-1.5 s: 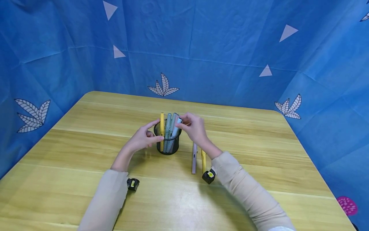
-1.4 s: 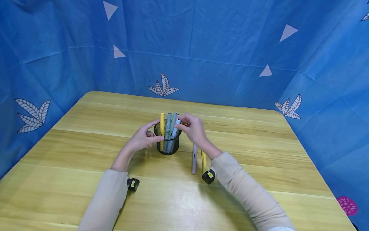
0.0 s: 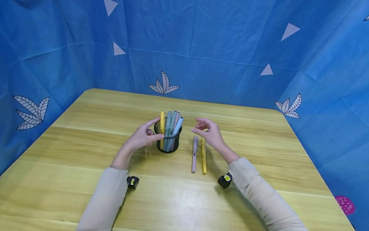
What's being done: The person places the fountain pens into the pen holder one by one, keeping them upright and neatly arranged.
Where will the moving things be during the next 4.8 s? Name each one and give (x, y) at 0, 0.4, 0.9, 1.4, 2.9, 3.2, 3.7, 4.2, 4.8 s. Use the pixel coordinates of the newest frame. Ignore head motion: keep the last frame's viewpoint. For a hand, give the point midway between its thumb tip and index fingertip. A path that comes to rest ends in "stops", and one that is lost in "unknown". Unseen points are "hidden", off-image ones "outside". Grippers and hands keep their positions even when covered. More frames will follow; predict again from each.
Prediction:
yellow fountain pen: (204, 156) (204, 156) (204, 156) (204, 156) (205, 155) (204, 155) (206, 148) (206, 141) (204, 133)
right hand: (195, 124) (202, 128) (207, 133) (203, 140) (204, 142) (204, 141) (208, 135) (211, 128) (213, 121)

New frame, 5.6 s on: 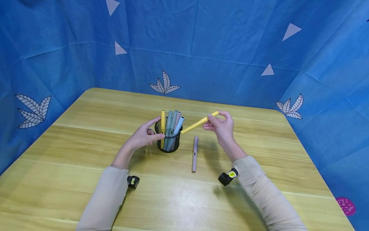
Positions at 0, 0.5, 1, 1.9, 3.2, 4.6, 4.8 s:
yellow fountain pen: (200, 123) (195, 120) (188, 120) (176, 127) (171, 133) stops
right hand: (213, 113) (209, 110) (200, 110) (184, 113) (176, 121) (194, 123) (196, 125)

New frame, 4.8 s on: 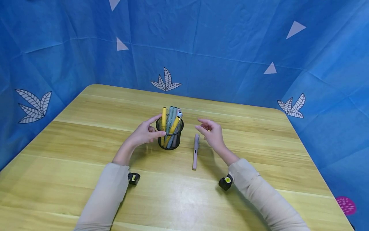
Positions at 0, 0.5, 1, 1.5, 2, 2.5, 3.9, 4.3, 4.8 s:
lilac fountain pen: (196, 151) (196, 151) (196, 151) (195, 151) (195, 152) (195, 153) (198, 143) (199, 138) (200, 129)
right hand: (198, 123) (198, 128) (196, 135) (196, 136) (195, 139) (196, 140) (202, 127) (204, 123) (209, 116)

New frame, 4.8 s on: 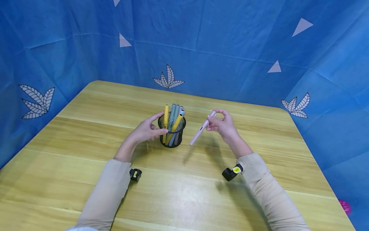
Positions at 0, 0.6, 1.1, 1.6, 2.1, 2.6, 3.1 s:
lilac fountain pen: (203, 128) (199, 117) (193, 114) (185, 115) (179, 116) (173, 120) (172, 127)
right hand: (211, 114) (214, 107) (208, 104) (197, 103) (185, 106) (176, 110) (176, 113)

